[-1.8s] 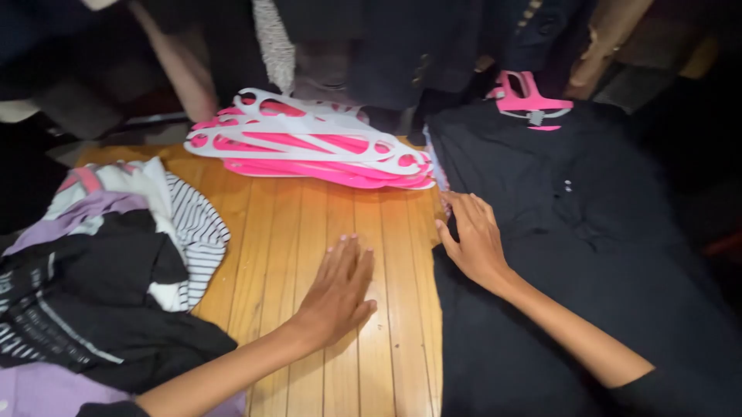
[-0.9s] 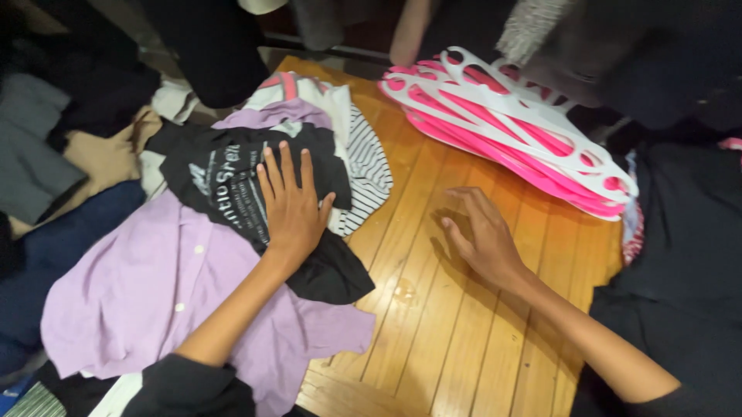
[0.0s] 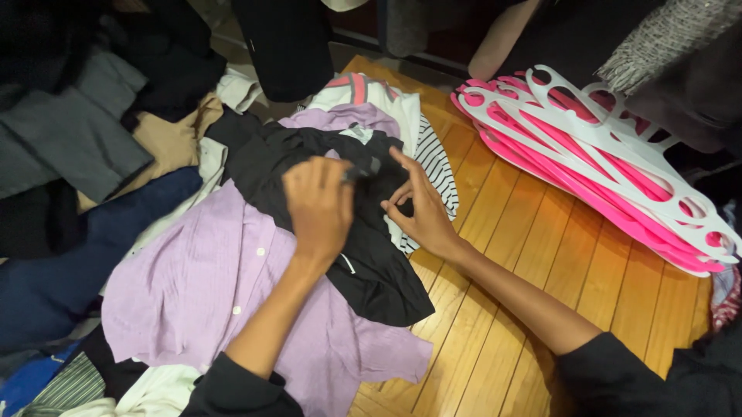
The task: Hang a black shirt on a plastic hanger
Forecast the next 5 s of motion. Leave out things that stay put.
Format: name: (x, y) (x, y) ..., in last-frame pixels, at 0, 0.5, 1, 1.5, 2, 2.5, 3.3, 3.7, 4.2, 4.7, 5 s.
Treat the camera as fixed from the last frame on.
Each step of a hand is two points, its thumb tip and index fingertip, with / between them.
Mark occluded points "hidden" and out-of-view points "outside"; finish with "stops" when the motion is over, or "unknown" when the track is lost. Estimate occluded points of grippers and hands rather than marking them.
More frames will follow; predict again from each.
black printed T-shirt: (342, 226) (342, 216) (432, 249) (532, 280) (545, 313) (560, 297) (574, 318) (607, 333) (588, 330) (560, 327) (552, 330)
left hand: (349, 181)/(347, 168) (436, 241)/(430, 224) (432, 239)/(429, 213) (443, 243)/(456, 220) (439, 241)/(442, 236) (636, 361)/(645, 344) (530, 266)/(518, 257) outside (555, 315)/(530, 325) (584, 312)/(608, 281) (580, 310)/(602, 305)
right hand: (388, 201)/(395, 153) (461, 247)/(443, 225) (619, 302)/(608, 283) outside outside/(710, 326) (625, 316)/(624, 268) (635, 311)/(632, 286) (625, 322)/(622, 307) (635, 315)/(630, 308) (643, 313)/(634, 314) (623, 318)/(623, 323)

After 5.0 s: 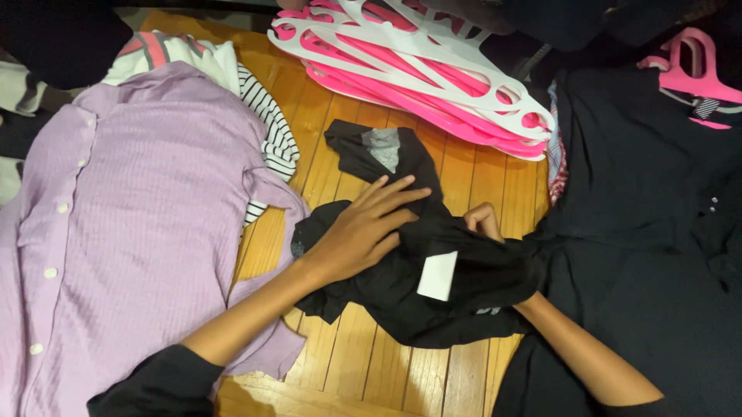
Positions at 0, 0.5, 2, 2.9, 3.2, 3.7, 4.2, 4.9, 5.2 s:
black printed T-shirt: (415, 257) (410, 257) (408, 211) (420, 218) (420, 221) (416, 216) (421, 216) (411, 208) (409, 207)
left hand: (402, 233)/(420, 220) (352, 170)/(363, 181) (200, 107)/(200, 136) (277, 139)/(272, 161) (292, 174)/(288, 175) (259, 137)/(251, 149) (309, 169)/(329, 156) (327, 179)/(305, 129) (332, 172)/(290, 134)
right hand: (470, 225)/(474, 230) (514, 195)/(467, 200) (556, 183)/(552, 190) (552, 192)/(552, 181) (554, 187)/(558, 172) (631, 153)/(630, 157) (462, 225)/(448, 209) (469, 209)/(475, 172) (495, 207)/(523, 153)

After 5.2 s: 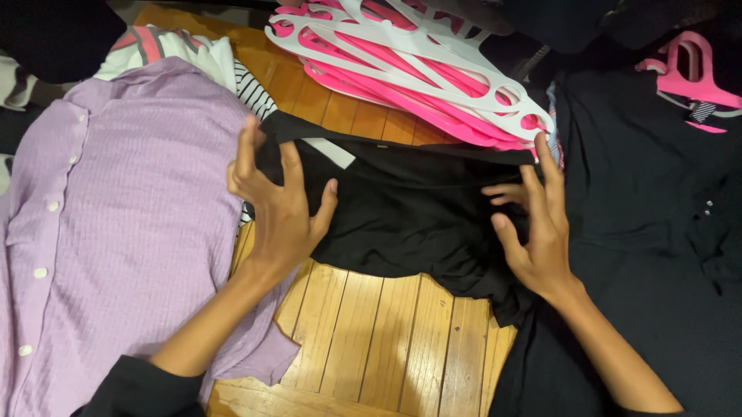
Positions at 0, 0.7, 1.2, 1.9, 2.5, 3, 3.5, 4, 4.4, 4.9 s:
black printed T-shirt: (412, 208) (412, 208) (419, 214) (424, 218) (410, 235) (413, 277) (398, 291) (384, 296) (375, 285) (374, 286)
left hand: (333, 173)/(292, 134) (315, 178)/(290, 142) (297, 205)/(310, 186) (328, 260)/(312, 257) (314, 323)/(329, 277) (307, 312)/(279, 301) (314, 169)/(317, 183) (271, 198)/(291, 158) (283, 184)/(280, 178) (284, 175)/(287, 165)
right hand: (498, 209)/(526, 156) (490, 210)/(552, 184) (534, 218)/(527, 163) (541, 203)/(537, 212) (503, 276)/(488, 237) (537, 296)/(502, 264) (503, 217)/(506, 164) (522, 219)/(508, 222) (478, 224)/(464, 200) (489, 213)/(489, 192)

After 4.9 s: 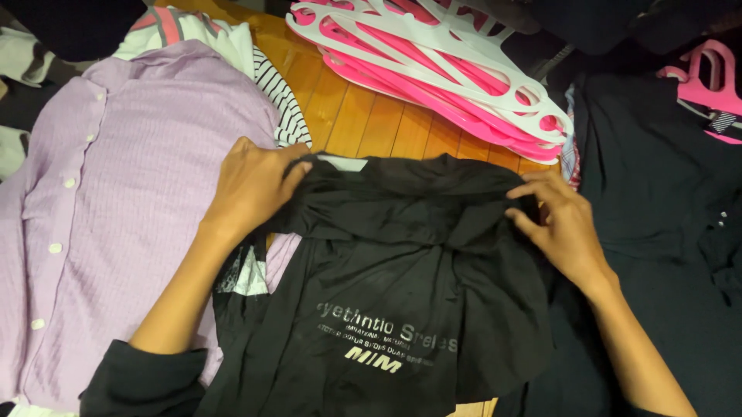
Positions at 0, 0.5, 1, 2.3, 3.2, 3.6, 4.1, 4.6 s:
black printed T-shirt: (388, 284) (384, 267) (385, 255) (387, 196) (380, 196) (377, 196) (382, 194) (392, 198)
left hand: (303, 168)/(307, 158) (328, 166)/(327, 161) (358, 261)/(368, 233) (408, 262)/(406, 255) (412, 275)/(418, 255) (405, 263)/(410, 245) (400, 277)/(401, 252) (399, 274)/(402, 252)
right hand: (507, 216)/(508, 195) (485, 248)/(478, 232) (471, 288)/(469, 243) (440, 267)/(454, 255) (476, 266)/(506, 203) (501, 228)/(513, 180) (584, 193)/(575, 170) (733, 191)/(706, 181)

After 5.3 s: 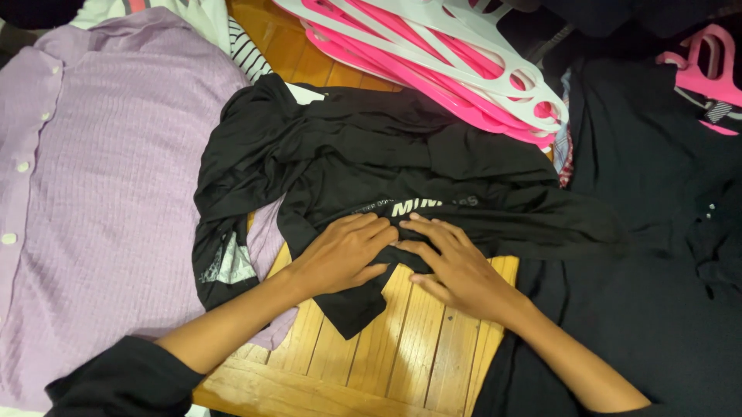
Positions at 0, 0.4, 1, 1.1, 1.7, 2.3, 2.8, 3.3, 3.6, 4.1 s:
left hand: (389, 264)/(392, 244) (370, 305)/(338, 278) (296, 262)/(281, 264) (330, 246)/(328, 234) (376, 267)/(374, 276) (317, 193)/(322, 198) (258, 142)/(261, 142) (321, 215)/(338, 199) (353, 234)/(342, 196) (357, 242)/(356, 185)
right hand: (409, 276)/(401, 250) (419, 266)/(415, 251) (423, 259)/(421, 259) (424, 256)/(420, 256) (448, 242)/(440, 238) (417, 286)/(423, 212) (425, 333)/(399, 233) (443, 230)/(449, 194) (431, 263)/(450, 175) (446, 223)/(445, 180)

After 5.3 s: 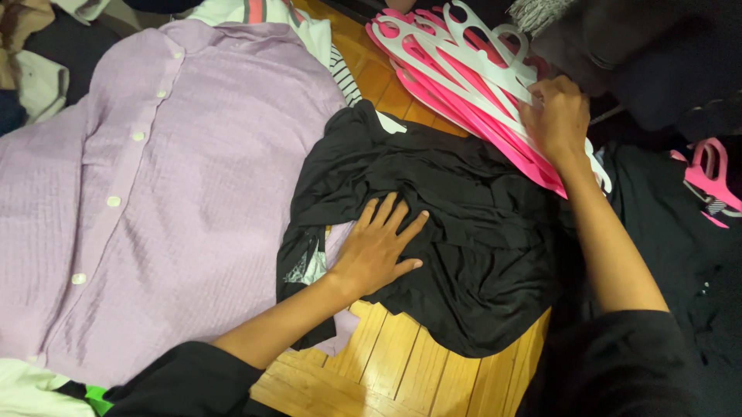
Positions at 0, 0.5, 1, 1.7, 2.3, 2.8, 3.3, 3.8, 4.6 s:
black printed T-shirt: (429, 226) (429, 226) (429, 226) (429, 226) (439, 224) (433, 224) (428, 225) (449, 223) (440, 228)
white plastic hanger: (499, 93) (506, 106) (527, 222) (491, 312) (505, 312) (506, 312) (506, 312) (507, 312) (541, 313)
left hand: (422, 261)/(426, 211) (423, 265)/(428, 216) (428, 266)/(430, 221) (436, 260)/(443, 215) (417, 197)/(414, 198) (459, 231)/(467, 200) (450, 215)/(448, 203) (527, 231)/(515, 237) (547, 348)/(545, 333)
right hand: (525, 105)/(532, 93) (548, 127)/(557, 111) (579, 249)/(591, 226) (528, 306)/(533, 290) (533, 304)/(539, 292) (538, 304)/(539, 292) (539, 303)/(541, 291) (540, 302)/(542, 292) (535, 308)/(566, 282)

